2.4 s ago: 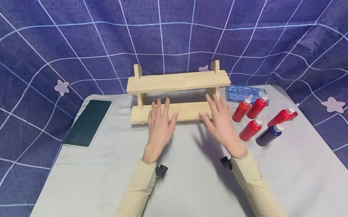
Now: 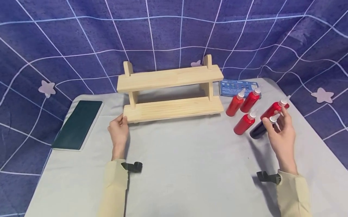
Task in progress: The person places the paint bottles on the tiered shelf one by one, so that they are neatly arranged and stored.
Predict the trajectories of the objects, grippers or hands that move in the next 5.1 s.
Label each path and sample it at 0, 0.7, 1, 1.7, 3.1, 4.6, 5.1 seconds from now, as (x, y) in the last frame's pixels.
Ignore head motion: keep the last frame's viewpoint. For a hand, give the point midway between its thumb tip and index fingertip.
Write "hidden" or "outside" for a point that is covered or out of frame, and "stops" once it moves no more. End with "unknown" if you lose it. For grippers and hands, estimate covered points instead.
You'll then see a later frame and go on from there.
dark blue paint bottle: (260, 130) (264, 127) (264, 128) (279, 117) (236, 97) (214, 96) (215, 97)
right hand: (270, 113) (256, 124) (258, 125) (271, 115) (228, 97) (207, 94) (208, 95)

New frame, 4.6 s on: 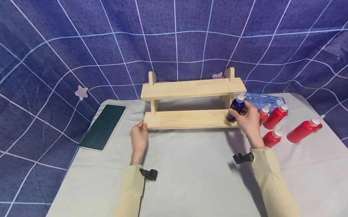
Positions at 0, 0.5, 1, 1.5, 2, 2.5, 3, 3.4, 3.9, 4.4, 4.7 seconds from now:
red paint bottle: (271, 139) (271, 139) (271, 139) (271, 139) (271, 139) (271, 139) (271, 139) (272, 142) (271, 142) (267, 139) (261, 131)
right hand: (228, 106) (230, 106) (240, 101) (266, 98) (285, 107) (285, 120) (277, 130) (265, 134) (261, 137) (259, 134) (251, 128)

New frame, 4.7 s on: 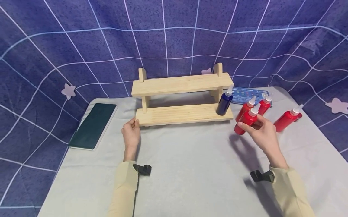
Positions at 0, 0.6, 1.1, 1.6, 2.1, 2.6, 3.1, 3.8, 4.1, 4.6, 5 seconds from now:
red paint bottle: (246, 121) (227, 112) (215, 108) (209, 106) (206, 106) stops
right hand: (239, 120) (218, 111) (208, 108) (202, 105) (200, 105) (199, 104) (203, 99) (228, 94) (245, 94) (282, 94) (296, 98)

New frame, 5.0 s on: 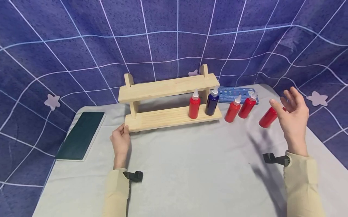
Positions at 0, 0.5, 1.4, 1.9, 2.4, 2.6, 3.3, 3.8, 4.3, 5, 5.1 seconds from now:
red paint bottle: (269, 117) (269, 117) (270, 116) (270, 112) (258, 108) (248, 108) (223, 111) (205, 111) (189, 115) (177, 112) (176, 111)
right hand: (277, 94) (280, 101) (264, 113) (265, 108) (250, 105) (241, 107) (216, 111) (198, 110) (182, 114) (170, 112) (169, 111)

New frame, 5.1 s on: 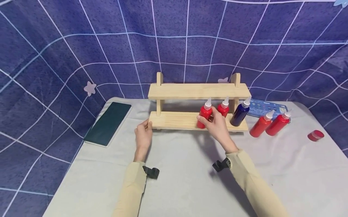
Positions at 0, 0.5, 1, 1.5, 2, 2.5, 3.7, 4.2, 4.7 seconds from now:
red paint bottle: (278, 124) (278, 124) (278, 124) (278, 124) (278, 124) (278, 124) (280, 122) (284, 124) (300, 117)
right hand: (197, 114) (196, 111) (196, 110) (205, 102) (249, 97) (298, 101) (273, 118) (279, 118) (292, 112)

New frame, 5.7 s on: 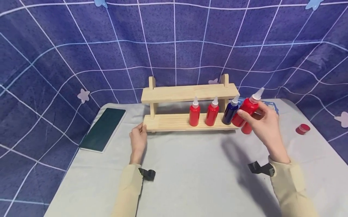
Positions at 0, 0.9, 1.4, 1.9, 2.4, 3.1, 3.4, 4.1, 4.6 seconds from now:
red paint bottle: (246, 112) (198, 119) (183, 121) (178, 118) (177, 115) stops
right hand: (237, 108) (190, 118) (175, 120) (170, 116) (171, 112) (171, 110) (170, 108) (174, 99) (211, 92)

